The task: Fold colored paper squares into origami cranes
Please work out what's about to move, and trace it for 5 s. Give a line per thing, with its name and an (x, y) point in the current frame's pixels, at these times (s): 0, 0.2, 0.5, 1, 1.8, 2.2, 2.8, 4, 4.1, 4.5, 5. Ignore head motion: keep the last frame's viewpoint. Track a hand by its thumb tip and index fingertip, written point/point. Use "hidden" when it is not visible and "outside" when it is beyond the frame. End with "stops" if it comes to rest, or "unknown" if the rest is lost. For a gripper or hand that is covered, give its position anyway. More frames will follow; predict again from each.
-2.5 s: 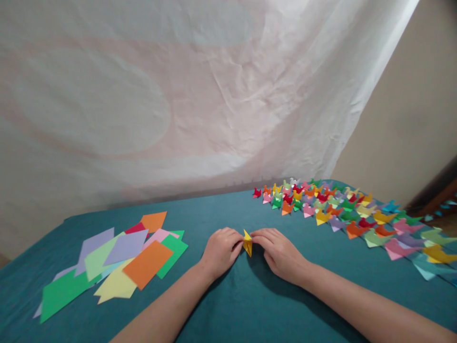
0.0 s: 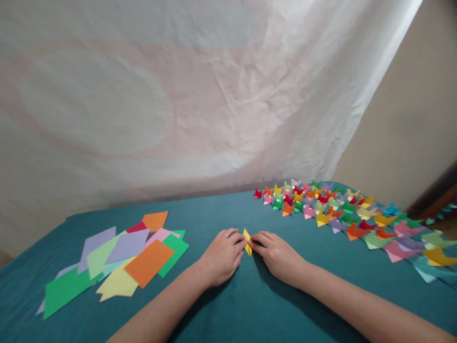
right hand: (258, 251)/(246, 247) (258, 253)/(246, 247) (259, 255)/(247, 246) (264, 260)/(246, 250) (265, 256)/(245, 248) (261, 255)/(245, 248) (272, 266)/(246, 259) (266, 248)/(251, 243) stops

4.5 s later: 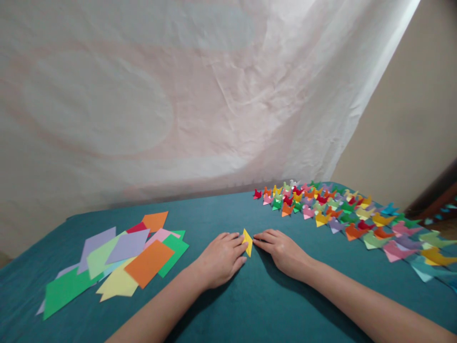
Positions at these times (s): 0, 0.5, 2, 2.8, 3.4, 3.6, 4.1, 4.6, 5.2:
left hand: (248, 259)/(253, 247) (248, 260)/(253, 247) (238, 251)/(250, 241) (242, 251)/(251, 238) (243, 250)/(252, 237) (245, 247)/(252, 235) (243, 247)/(250, 232) (242, 237)/(238, 237) (244, 242)/(240, 240)
right hand: (265, 248)/(250, 243) (264, 247)/(250, 243) (260, 254)/(241, 246) (259, 254)/(242, 247) (260, 256)/(243, 251) (260, 259)/(244, 253) (267, 263)/(244, 258) (266, 262)/(245, 259) (265, 253)/(248, 251)

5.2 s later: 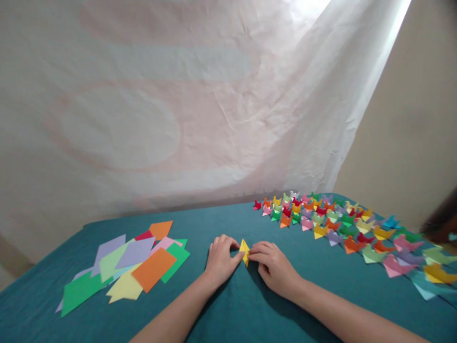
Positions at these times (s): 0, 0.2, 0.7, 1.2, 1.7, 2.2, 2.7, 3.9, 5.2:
yellow folded origami paper: (244, 252) (245, 252) (244, 252) (243, 246) (244, 245) (243, 243) (244, 242) (241, 241) (247, 251)
left hand: (242, 252)/(238, 249) (243, 253)/(239, 250) (243, 253)/(239, 249) (242, 246)/(240, 249) (242, 245)/(241, 250) (242, 244)/(241, 249) (241, 242)/(242, 247) (242, 241)/(245, 242) (248, 247)/(250, 252)
right hand: (261, 263)/(245, 261) (256, 252)/(251, 246) (249, 248)/(251, 251) (245, 243)/(247, 241) (245, 242)/(247, 249) (245, 242)/(248, 250) (245, 242)/(247, 248) (246, 252)/(247, 251) (251, 239)/(246, 235)

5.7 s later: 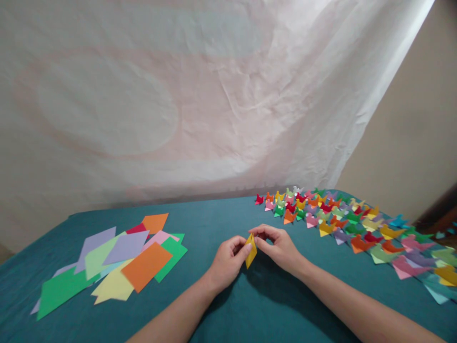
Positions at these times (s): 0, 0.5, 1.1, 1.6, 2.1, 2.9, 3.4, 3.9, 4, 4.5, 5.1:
left hand: (254, 245)/(253, 251) (253, 244)/(254, 248) (254, 245)/(256, 248) (254, 246)/(258, 245) (252, 244)/(256, 243) (252, 243)/(255, 242) (251, 242)/(254, 241) (247, 238)/(250, 240) (247, 238)/(249, 240) (250, 240)/(251, 237) (252, 243)/(251, 244)
right hand: (256, 239)/(249, 236) (255, 240)/(250, 238) (257, 240)/(253, 242) (256, 242)/(253, 245) (256, 242)/(252, 245) (256, 244)/(252, 246) (256, 244)/(253, 245) (252, 246)/(251, 248) (250, 247)/(250, 250) (252, 241)/(254, 249) (256, 237)/(257, 243)

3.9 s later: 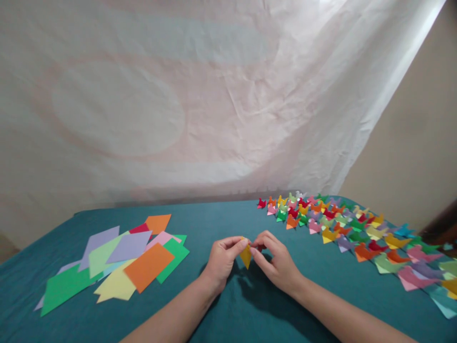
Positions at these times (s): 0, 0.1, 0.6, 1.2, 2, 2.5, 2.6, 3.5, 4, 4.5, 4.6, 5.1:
yellow folded origami paper: (246, 254) (247, 255) (250, 247) (252, 251) (252, 250) (253, 252) (253, 251) (253, 255) (252, 259) stops
left hand: (250, 242)/(252, 244) (250, 242)/(252, 244) (253, 243)/(253, 241) (255, 246)/(254, 248) (255, 245)/(254, 246) (256, 248)/(255, 249) (255, 247)/(254, 247) (250, 249)/(248, 242) (247, 256)/(252, 253) (246, 265)/(257, 265) (248, 265)/(257, 265) (250, 266)/(258, 265)
right hand: (254, 250)/(253, 252) (253, 251)/(253, 254) (255, 245)/(257, 253) (259, 240)/(259, 247) (259, 240)/(258, 248) (257, 241)/(258, 249) (257, 241)/(256, 247) (259, 251)/(260, 260) (259, 256)/(259, 262) (261, 257)/(263, 260) (262, 257)/(261, 259) (263, 267)/(253, 266)

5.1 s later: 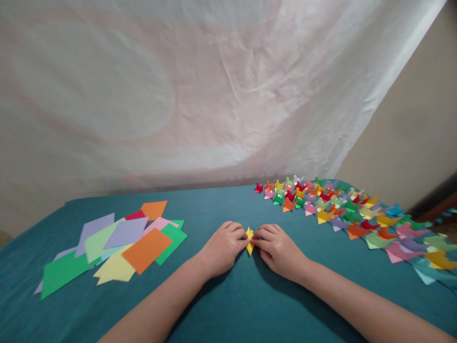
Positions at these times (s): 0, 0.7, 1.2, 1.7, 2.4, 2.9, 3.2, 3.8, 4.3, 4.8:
left hand: (247, 247)/(254, 245) (245, 247)/(252, 245) (248, 248)/(248, 246) (248, 243)/(249, 244) (247, 238)/(247, 243) (247, 236)/(245, 241) (248, 236)/(245, 239) (249, 249)/(255, 244) (264, 274)/(256, 244) (264, 274)/(255, 243)
right hand: (259, 247)/(249, 247) (260, 262)/(248, 257) (256, 248)/(253, 249) (256, 245)/(254, 247) (255, 240)/(255, 243) (255, 238)/(256, 241) (254, 238)/(257, 242) (254, 238)/(257, 242) (255, 238)/(257, 241) (263, 248)/(249, 242)

